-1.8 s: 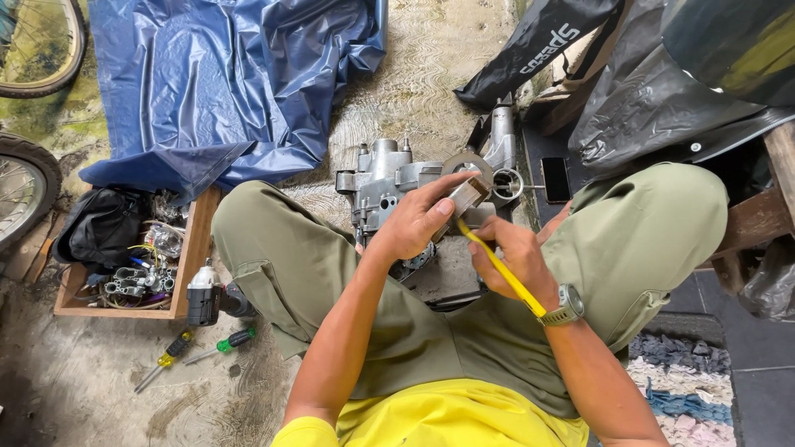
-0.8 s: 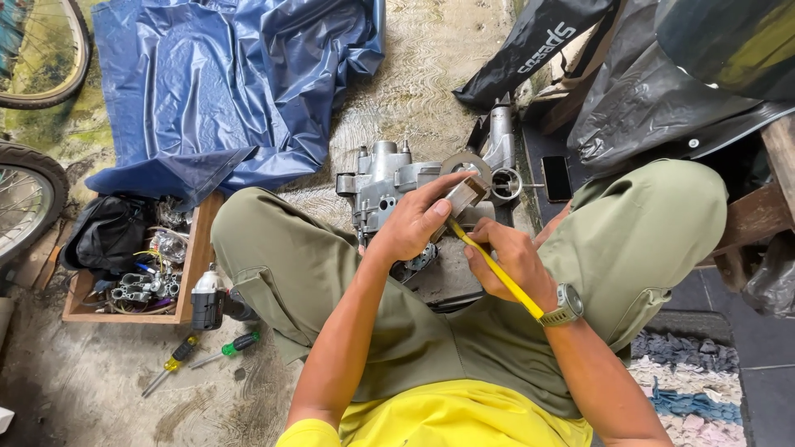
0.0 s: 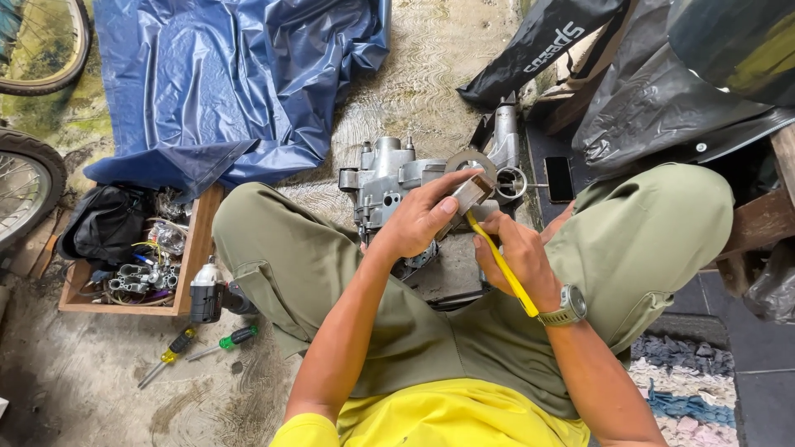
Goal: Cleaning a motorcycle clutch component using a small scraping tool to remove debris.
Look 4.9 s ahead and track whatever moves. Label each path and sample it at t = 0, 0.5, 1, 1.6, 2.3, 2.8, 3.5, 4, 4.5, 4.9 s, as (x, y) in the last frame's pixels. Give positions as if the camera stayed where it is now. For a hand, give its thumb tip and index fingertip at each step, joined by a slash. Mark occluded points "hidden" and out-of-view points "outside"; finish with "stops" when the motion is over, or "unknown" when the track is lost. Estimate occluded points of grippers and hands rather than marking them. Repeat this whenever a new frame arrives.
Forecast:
right hand: (476, 238)/(481, 229) (468, 243)/(473, 235) (470, 245)/(473, 237) (471, 246)/(474, 238) (468, 246)/(471, 238) (471, 244)/(475, 237) (471, 242)/(475, 236) (466, 247)/(470, 241) (475, 241)/(480, 236) (470, 246)/(475, 237)

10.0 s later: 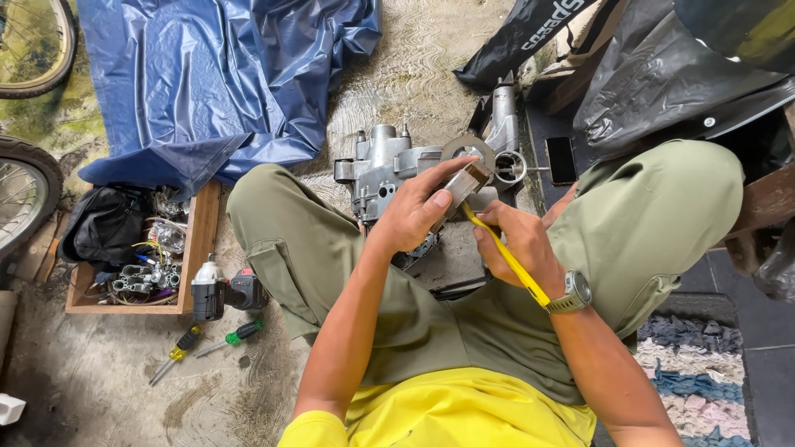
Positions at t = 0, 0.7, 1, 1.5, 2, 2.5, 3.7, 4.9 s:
yellow toothbrush: (507, 255) (493, 258) (493, 261) (501, 259) (504, 261) (496, 269) (490, 270) (501, 260)
right hand: (475, 226)/(479, 223) (464, 235)/(469, 229) (463, 242)/(470, 234) (471, 235)/(476, 231) (472, 236)/(477, 232) (466, 245)/(461, 239) (459, 248)/(452, 241) (482, 242)/(453, 239)

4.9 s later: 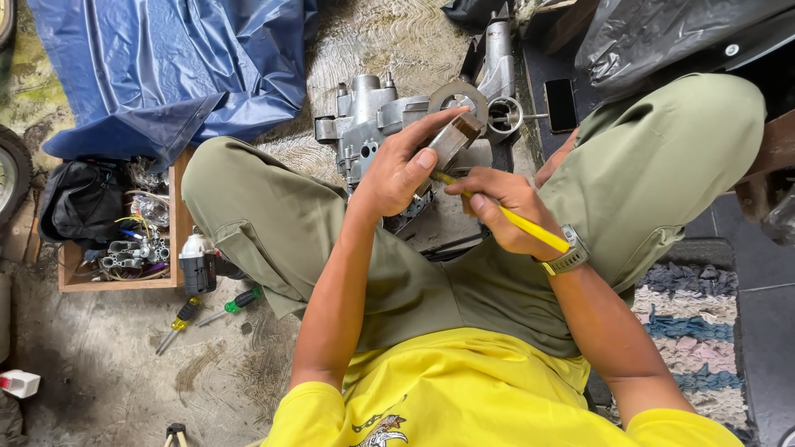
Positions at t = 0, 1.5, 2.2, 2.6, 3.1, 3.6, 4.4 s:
yellow toothbrush: (503, 212) (515, 200) (527, 170) (520, 173) (529, 161) (524, 166) (514, 172)
right hand: (482, 194)/(450, 192) (488, 181)/(473, 169) (496, 165)/(494, 155) (483, 169)/(482, 160) (497, 157)/(499, 150) (491, 159)/(493, 158) (486, 167)/(487, 168)

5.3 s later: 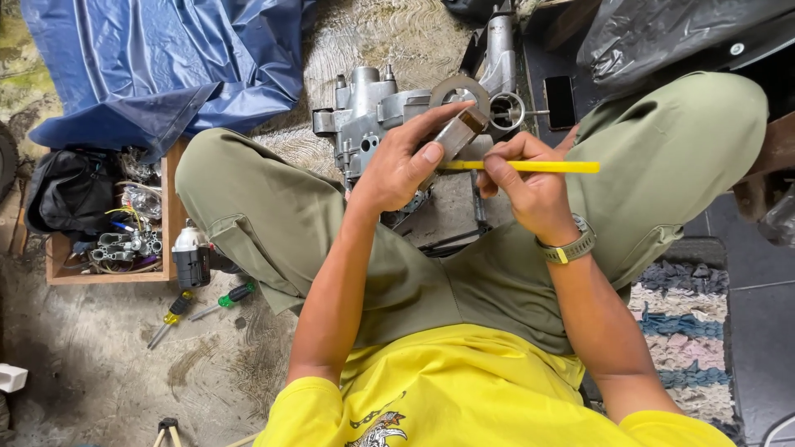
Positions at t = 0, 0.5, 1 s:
yellow toothbrush: (522, 165) (514, 169) (566, 156)
left hand: (440, 154)/(469, 106) (432, 152)/(466, 102) (433, 158)/(452, 89)
right hand: (490, 158)/(491, 160) (484, 162)/(485, 162) (554, 139)/(551, 141)

